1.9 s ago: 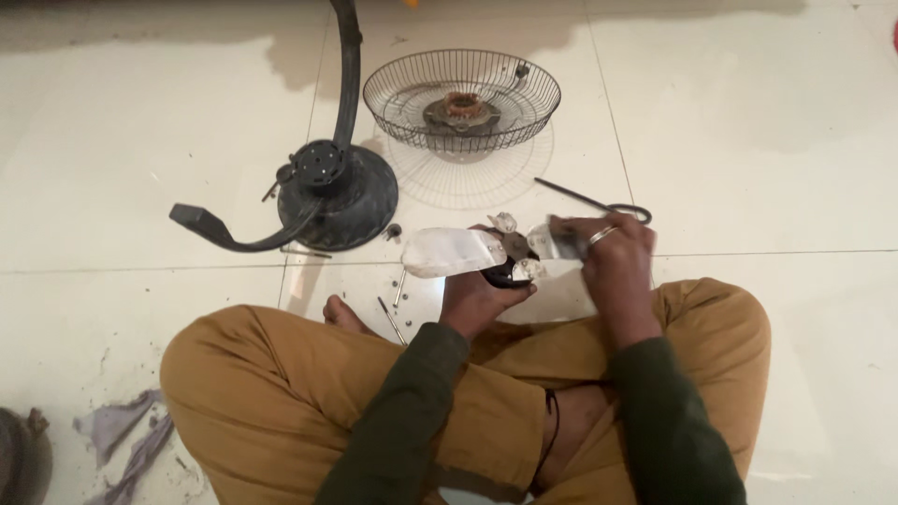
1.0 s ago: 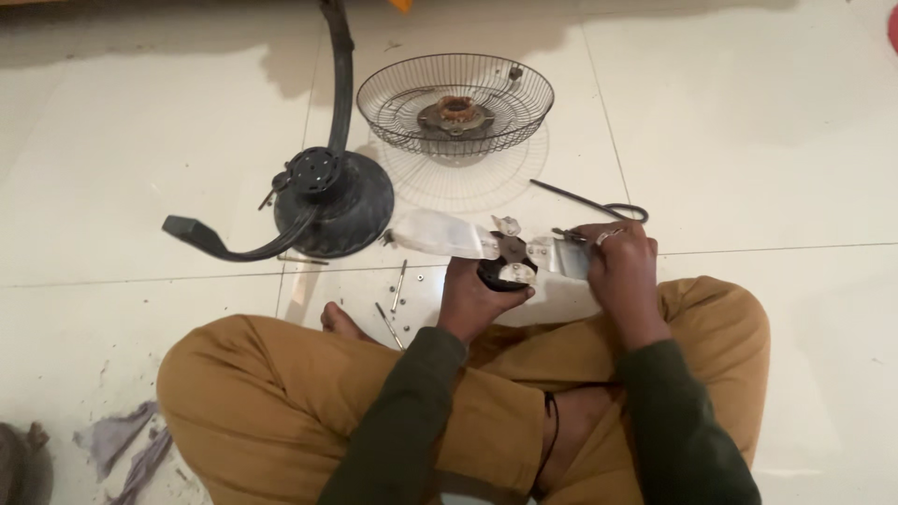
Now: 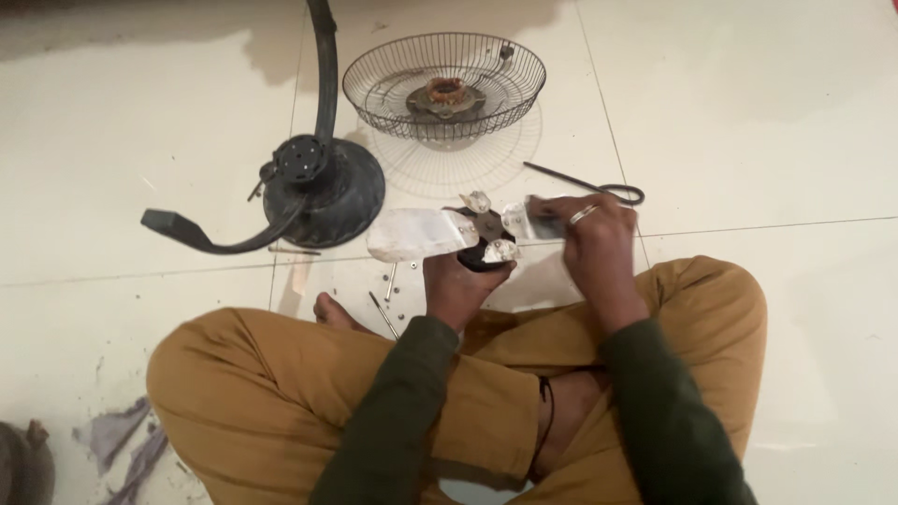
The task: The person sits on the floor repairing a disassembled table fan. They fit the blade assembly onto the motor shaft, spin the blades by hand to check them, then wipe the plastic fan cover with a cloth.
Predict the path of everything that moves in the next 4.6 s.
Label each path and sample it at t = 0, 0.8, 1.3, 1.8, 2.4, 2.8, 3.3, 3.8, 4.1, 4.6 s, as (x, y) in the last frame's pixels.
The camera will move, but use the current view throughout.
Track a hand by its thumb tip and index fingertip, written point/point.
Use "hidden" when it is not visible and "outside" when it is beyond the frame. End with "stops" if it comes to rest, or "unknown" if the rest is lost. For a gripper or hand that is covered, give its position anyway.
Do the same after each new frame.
white fan blade assembly with black motor hub: (485, 233) (488, 235) (484, 232) (473, 226) (464, 223) (465, 224) (478, 230) (478, 231) (482, 230) (486, 232)
small dark piece of sandpaper: (542, 212) (524, 218) (499, 222) (506, 222) (519, 215) (473, 251) (516, 220) (458, 254) (467, 248) (468, 256)
left hand: (516, 266)/(489, 234) (521, 264)/(490, 227) (513, 259)/(491, 229) (509, 257)/(484, 231) (498, 253)/(478, 230) (499, 248)/(474, 224) (502, 259)/(485, 234) (495, 254)/(450, 209) (491, 254)/(455, 210) (491, 262)/(447, 205)
right hand: (569, 225)/(539, 211) (555, 228)/(531, 215) (545, 231)/(523, 218) (553, 224)/(529, 208) (550, 239)/(536, 221) (510, 257)/(489, 243) (532, 232)/(529, 219) (494, 264)/(474, 245) (499, 262)/(486, 240) (495, 264)/(487, 245)

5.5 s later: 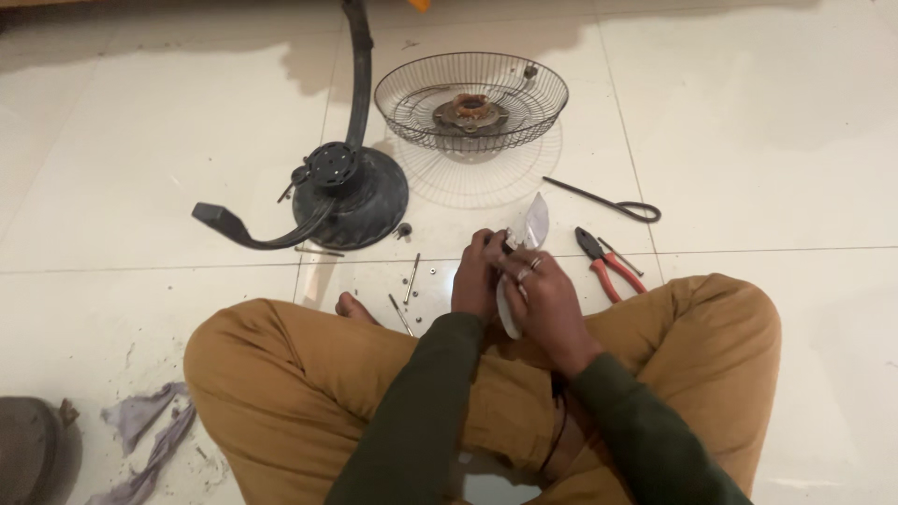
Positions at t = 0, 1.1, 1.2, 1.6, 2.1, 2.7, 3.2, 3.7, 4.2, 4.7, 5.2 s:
white fan blade assembly with black motor hub: (519, 245) (517, 256) (514, 257) (511, 257) (503, 262) (520, 267) stops
small dark piece of sandpaper: (497, 257) (501, 268) (520, 251) (492, 269) (510, 256) (482, 266) (495, 259) (502, 259) (497, 266) (513, 266) (551, 255)
left hand: (514, 260)/(506, 230) (525, 272)/(513, 224) (525, 269)/(514, 229) (517, 287)/(512, 224) (522, 278)/(511, 262) (536, 277)/(523, 253) (524, 278)/(514, 259) (538, 281)/(527, 260) (530, 280)/(509, 256) stops
right hand: (497, 285)/(489, 266) (531, 287)/(514, 266) (542, 281)/(525, 257) (510, 287)/(500, 263) (517, 271)/(508, 252) (507, 287)/(490, 265) (509, 279)/(492, 261) (514, 278)/(497, 261) (512, 285)/(498, 269) (521, 296)/(500, 276) (564, 271)/(555, 255)

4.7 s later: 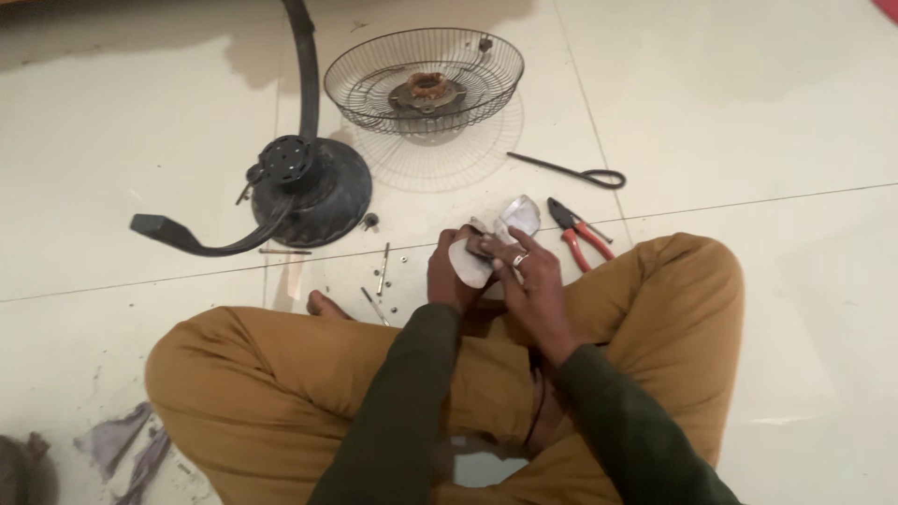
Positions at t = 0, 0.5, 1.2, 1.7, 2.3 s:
small dark piece of sandpaper: (477, 247) (518, 231) (526, 227) (452, 329) (472, 309)
right hand: (488, 277)/(465, 258) (532, 246)/(522, 231) (537, 240)/(526, 224) (477, 330)/(469, 321) (477, 320)/(496, 324)

